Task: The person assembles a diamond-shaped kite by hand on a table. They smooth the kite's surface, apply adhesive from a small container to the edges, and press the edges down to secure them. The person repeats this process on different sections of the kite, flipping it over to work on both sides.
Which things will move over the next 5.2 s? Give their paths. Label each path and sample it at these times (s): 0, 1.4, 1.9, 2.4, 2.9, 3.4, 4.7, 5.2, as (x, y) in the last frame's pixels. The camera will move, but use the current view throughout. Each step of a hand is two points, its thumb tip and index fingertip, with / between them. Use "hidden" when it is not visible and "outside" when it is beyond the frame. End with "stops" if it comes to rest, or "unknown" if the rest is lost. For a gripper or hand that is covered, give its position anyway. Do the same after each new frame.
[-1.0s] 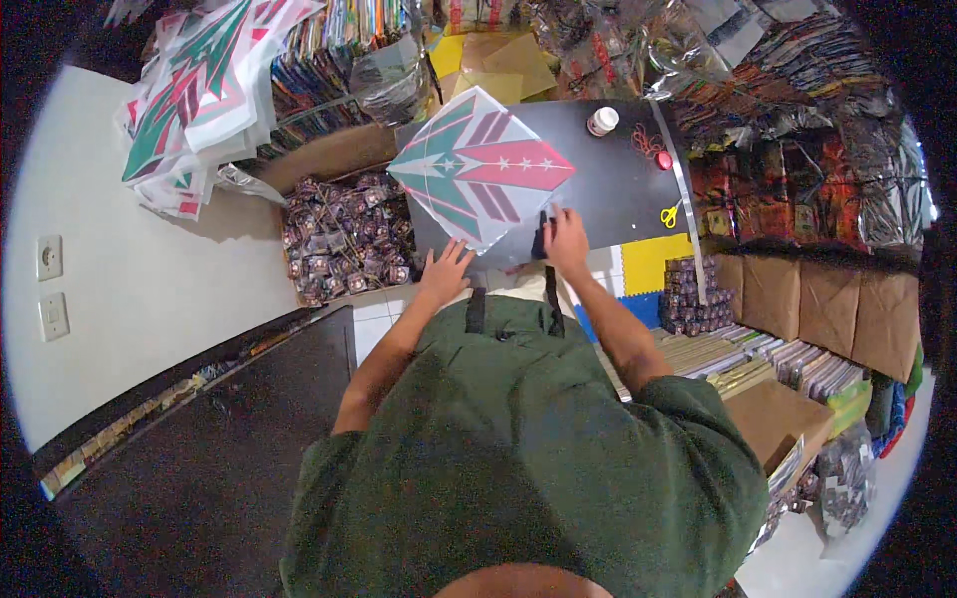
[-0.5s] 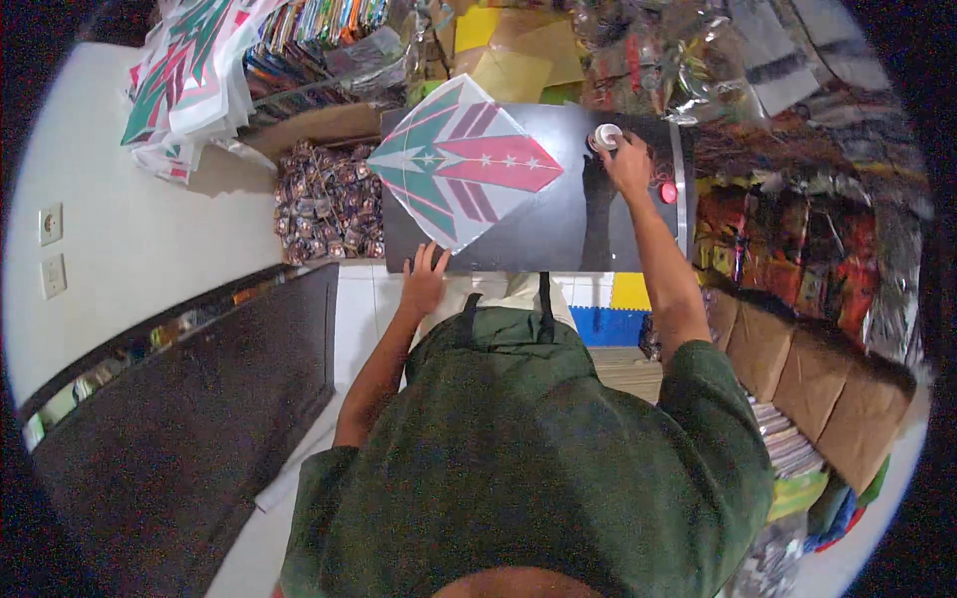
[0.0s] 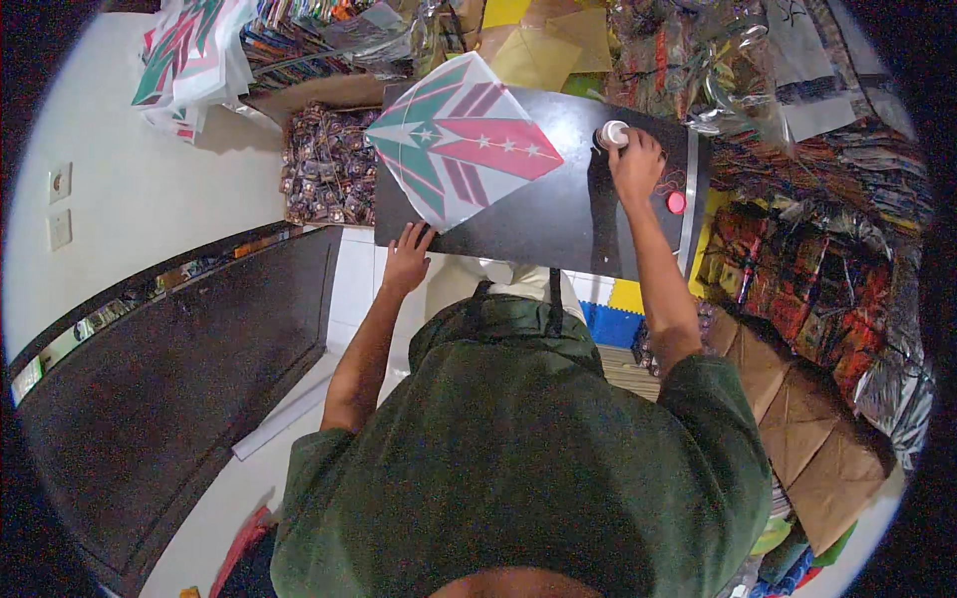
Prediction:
right hand: (612, 143)/(624, 133) (494, 227)/(496, 202) (496, 222)/(497, 201) (501, 217)/(501, 199) (486, 229)/(482, 210) (489, 224)/(489, 205) (491, 221)/(494, 204) (471, 235)/(470, 215)

